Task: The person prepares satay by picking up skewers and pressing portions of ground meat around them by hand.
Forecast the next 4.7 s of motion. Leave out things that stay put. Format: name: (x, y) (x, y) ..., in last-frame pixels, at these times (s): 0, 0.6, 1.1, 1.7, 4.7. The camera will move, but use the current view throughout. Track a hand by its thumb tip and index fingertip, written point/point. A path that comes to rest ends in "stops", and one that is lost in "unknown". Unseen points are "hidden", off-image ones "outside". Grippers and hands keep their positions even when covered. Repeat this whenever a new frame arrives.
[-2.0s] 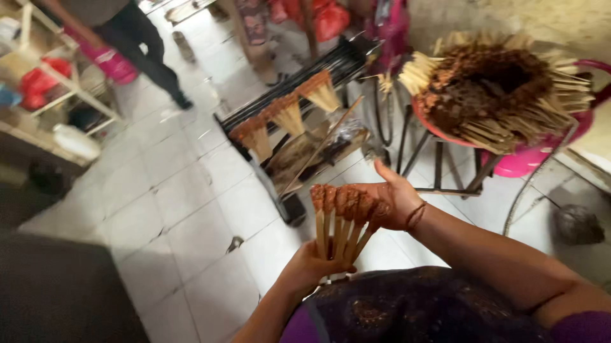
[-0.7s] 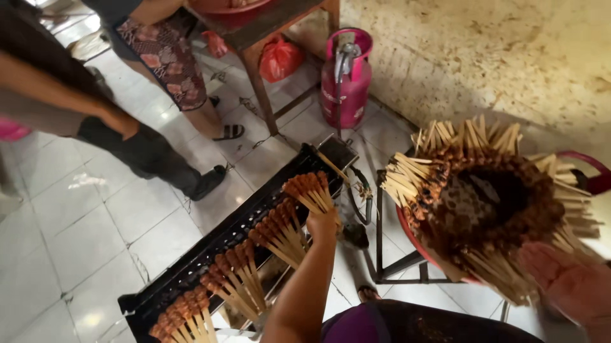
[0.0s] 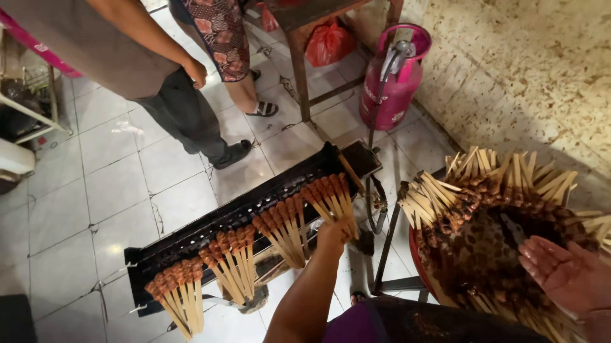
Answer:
bunch of satay skewers: (331, 201) (330, 201) (330, 202) (316, 206) (316, 206)
left hand: (353, 222)/(350, 230) (350, 221)/(347, 223) (339, 216)/(341, 222) outside (127, 234)/(145, 213)
right hand: (572, 242)/(542, 244) (574, 249)/(541, 249) (567, 247)/(535, 247) (483, 211)/(464, 209) outside

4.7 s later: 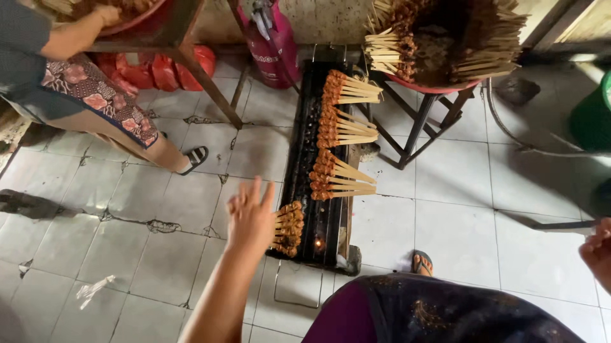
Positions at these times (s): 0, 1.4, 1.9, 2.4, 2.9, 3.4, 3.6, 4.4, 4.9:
left hand: (271, 220)/(271, 186) (396, 326)/(375, 323) outside outside outside outside outside outside outside
right hand: outside/(610, 231) (444, 145)/(472, 146) (422, 264)/(417, 265) outside outside outside outside outside outside

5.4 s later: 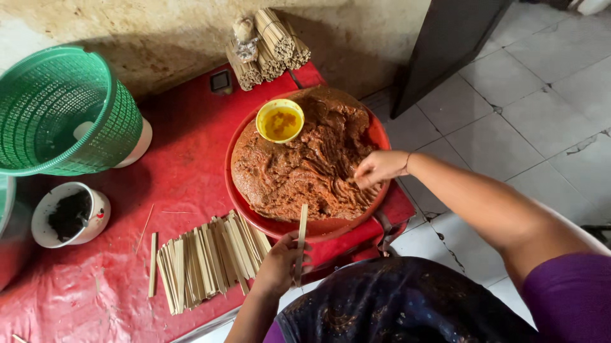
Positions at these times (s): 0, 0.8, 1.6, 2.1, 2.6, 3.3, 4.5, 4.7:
flat bamboo satay skewer: (302, 240) (353, 188) (327, 188) (329, 190) (299, 240) (292, 249) stops
flat bamboo satay skewer: hidden hidden hidden hidden hidden (224, 244) (321, 192) (315, 192)
left hand: (304, 259)/(307, 244) (352, 211)/(359, 208) (336, 214)/(323, 195) (328, 222)/(329, 201) (301, 253)/(297, 248) (243, 264)/(239, 261) (327, 215)/(329, 203) (319, 216)/(310, 195)
right hand: (359, 192)/(356, 185) (358, 166)/(345, 158) (328, 170)/(325, 172) (350, 153)/(319, 175) (354, 222)/(354, 221) (339, 185)/(343, 195) (326, 164)/(317, 158) (320, 176)/(324, 173)

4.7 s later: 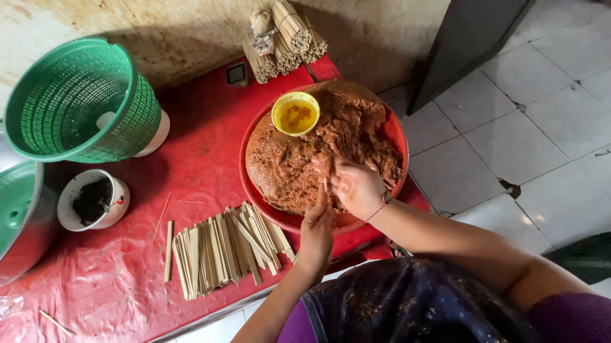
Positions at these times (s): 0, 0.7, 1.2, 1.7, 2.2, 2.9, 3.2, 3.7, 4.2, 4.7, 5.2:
flat bamboo satay skewer: (327, 187) (334, 184) (299, 237) stops
flat bamboo satay skewer: hidden hidden hidden (237, 233) (326, 199) (345, 187) (342, 183) (348, 184) (287, 230) (293, 239) (293, 239)
left hand: (330, 211)/(321, 190) (330, 216)/(331, 195) (279, 240)/(279, 244) (248, 249)/(248, 245) (325, 219)/(332, 222) (348, 208)/(343, 193) (348, 212)/(337, 189) (346, 219)/(346, 198) (293, 248)/(290, 235) (262, 243)/(257, 247) (235, 246)/(234, 249)
right hand: (332, 172)/(337, 168) (357, 144)/(332, 166) (361, 226)/(359, 223) (371, 217)/(376, 216) (339, 161)/(342, 162) (350, 158)/(340, 153) (342, 165)/(335, 158) (374, 152)/(341, 167) (354, 226)/(355, 218) (368, 217)/(371, 222) (359, 167)/(361, 167)

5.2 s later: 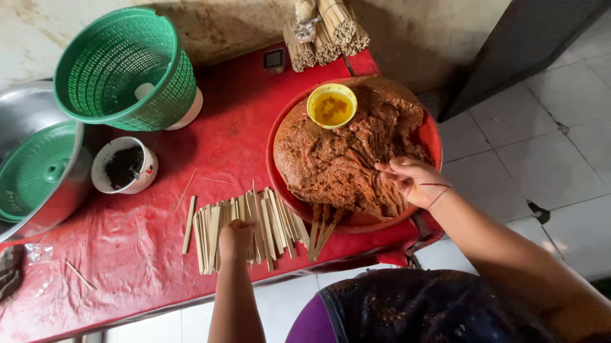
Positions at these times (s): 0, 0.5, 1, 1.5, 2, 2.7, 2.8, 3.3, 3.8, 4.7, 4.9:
flat bamboo satay skewer: (235, 217) (341, 204) (380, 183) (378, 176) (378, 183) (305, 230) stops
flat bamboo satay skewer: hidden hidden hidden hidden hidden hidden hidden (237, 216) (321, 196) (381, 181) (380, 176)
left hand: (256, 230)/(254, 233) (338, 205)/(341, 203) (372, 206)/(379, 202) (375, 207)/(368, 187) (366, 216)/(375, 196) (274, 225)/(268, 225) (270, 230)/(264, 230) (258, 228)/(256, 228) (331, 203)/(332, 199) (380, 207)/(376, 192) (371, 207)/(368, 186)
right hand: (394, 169)/(396, 170) (378, 175)/(370, 162) (398, 150)/(379, 150) (383, 159)/(387, 163) (415, 151)/(370, 164) (396, 220)/(397, 218) (393, 223)/(396, 226) (395, 164)/(397, 166) (370, 173)/(367, 165) (383, 163)/(380, 148) (380, 163)/(376, 150)

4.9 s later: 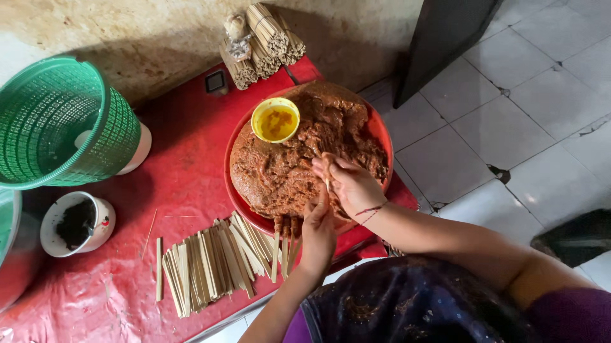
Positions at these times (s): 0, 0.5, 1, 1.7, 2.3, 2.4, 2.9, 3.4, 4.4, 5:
flat bamboo satay skewer: (327, 183) (326, 183) (257, 240) (267, 244) stops
flat bamboo satay skewer: hidden hidden hidden (230, 240) (297, 208) (314, 200) (320, 189) (308, 181) (310, 197) (259, 233)
left hand: (329, 212)/(323, 192) (330, 218)/(328, 196) (269, 260)/(267, 238) (251, 242)/(245, 256) (297, 227)/(301, 221) (314, 225)/(321, 224) (326, 215)/(320, 195) (320, 211)/(308, 190) (299, 232)/(309, 204) (270, 252)/(268, 251)
right hand: (323, 171)/(317, 158) (351, 150)/(315, 167) (336, 235)/(338, 225) (340, 211)/(341, 215) (320, 163)/(321, 169) (318, 171)/(313, 170) (324, 153)/(313, 153) (317, 166)/(301, 158) (320, 173)/(310, 168) (342, 224)/(350, 216)

